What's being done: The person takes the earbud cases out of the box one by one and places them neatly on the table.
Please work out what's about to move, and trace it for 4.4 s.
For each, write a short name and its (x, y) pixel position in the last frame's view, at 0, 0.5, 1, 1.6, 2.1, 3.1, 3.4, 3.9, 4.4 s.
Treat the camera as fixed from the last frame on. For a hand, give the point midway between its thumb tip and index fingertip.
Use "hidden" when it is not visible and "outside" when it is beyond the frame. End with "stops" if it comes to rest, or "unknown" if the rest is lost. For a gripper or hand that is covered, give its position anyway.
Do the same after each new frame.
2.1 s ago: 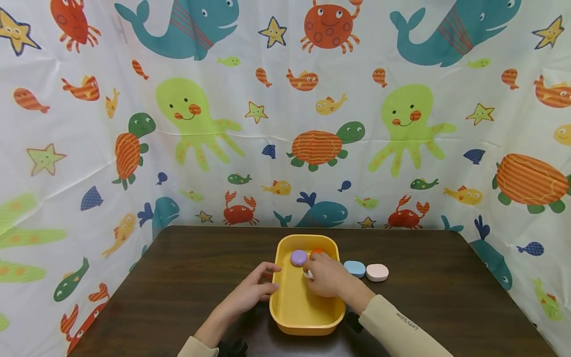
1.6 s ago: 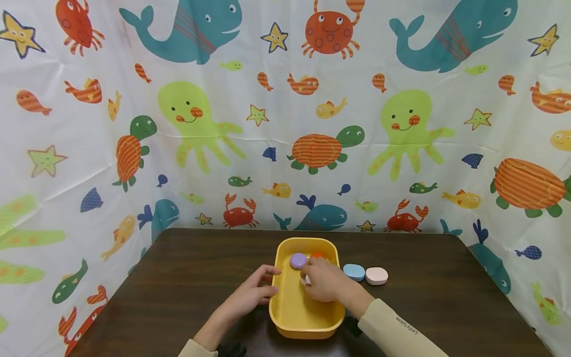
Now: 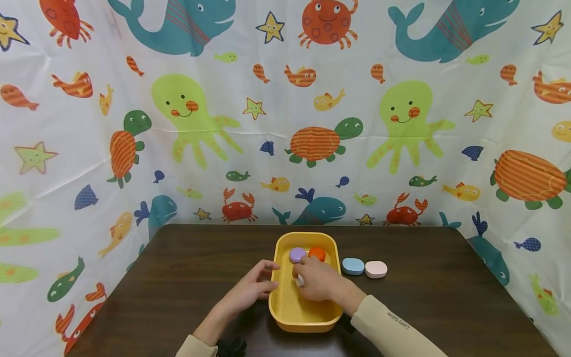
white earbud case: (301, 280) (299, 282) (301, 282) (304, 274) (310, 268) (328, 268) (330, 268) (338, 265) (346, 266)
right hand: (279, 281) (278, 284) (278, 285) (280, 277) (286, 270) (304, 272) (305, 272) (313, 268) (320, 267)

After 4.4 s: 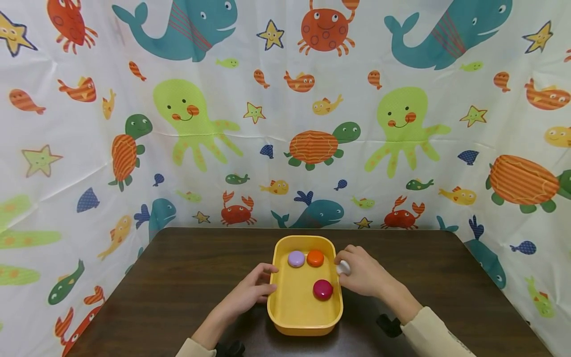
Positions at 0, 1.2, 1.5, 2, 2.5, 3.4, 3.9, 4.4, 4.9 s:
white earbud case: (344, 268) (351, 276) (349, 279) (347, 282) (347, 285) (375, 264) (392, 259) (392, 268) (395, 272)
right hand: (318, 269) (327, 275) (325, 281) (322, 283) (324, 289) (350, 267) (367, 261) (367, 270) (360, 250)

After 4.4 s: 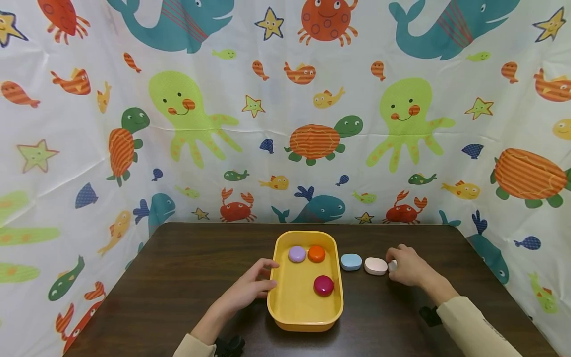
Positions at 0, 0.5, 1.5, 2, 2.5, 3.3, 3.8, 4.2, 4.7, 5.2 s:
magenta earbud case: (324, 286) (324, 286) (324, 286) hidden hidden (306, 290) (304, 284) (307, 275) (322, 265) (344, 258)
right hand: (369, 266) (361, 247) (301, 271) (294, 286) (291, 288) (288, 291) (283, 287) (284, 276) (298, 267) (319, 260)

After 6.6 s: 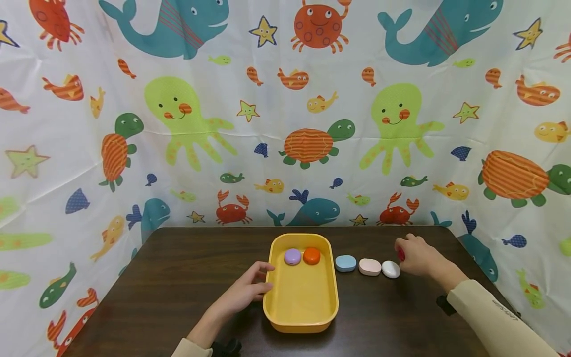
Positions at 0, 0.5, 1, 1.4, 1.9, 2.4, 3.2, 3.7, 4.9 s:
magenta earbud case: (401, 255) (403, 263) (405, 267) (411, 271) stops
orange earbud case: (311, 256) (311, 256) (311, 256) (311, 256) (311, 256) (311, 256) (311, 256) (305, 254) (304, 265)
right hand: (378, 258) (381, 266) (383, 268) (380, 257) (355, 239) (325, 235) (290, 245) (288, 255) (286, 269)

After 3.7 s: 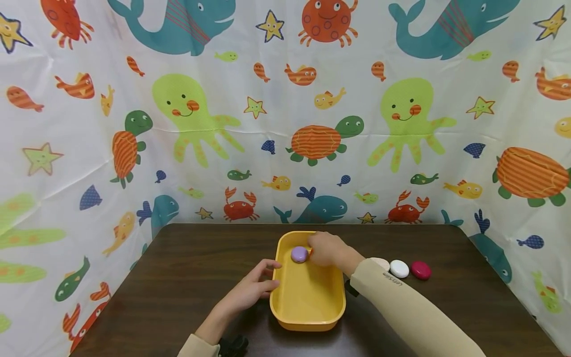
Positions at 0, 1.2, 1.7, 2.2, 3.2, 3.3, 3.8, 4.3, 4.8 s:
orange earbud case: (311, 252) (311, 263) (318, 261) (338, 254) (393, 248) (398, 247) (419, 248) (430, 256) (432, 263)
right hand: (294, 253) (293, 266) (297, 263) (314, 257) (368, 250) (371, 249) (393, 250) (404, 257) (407, 262)

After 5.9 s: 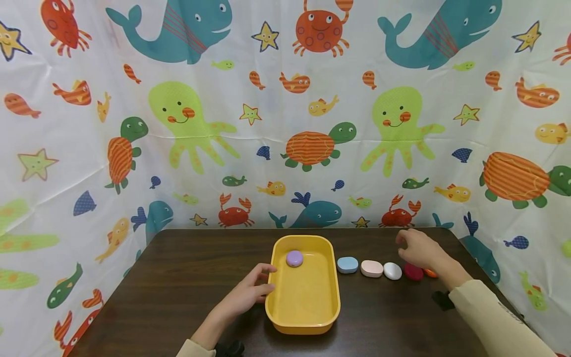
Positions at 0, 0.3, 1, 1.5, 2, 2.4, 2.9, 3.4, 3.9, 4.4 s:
right hand: (378, 247) (365, 243) (345, 243) (335, 250) (323, 257) (314, 259) (300, 260) (289, 259) (285, 258) (283, 261)

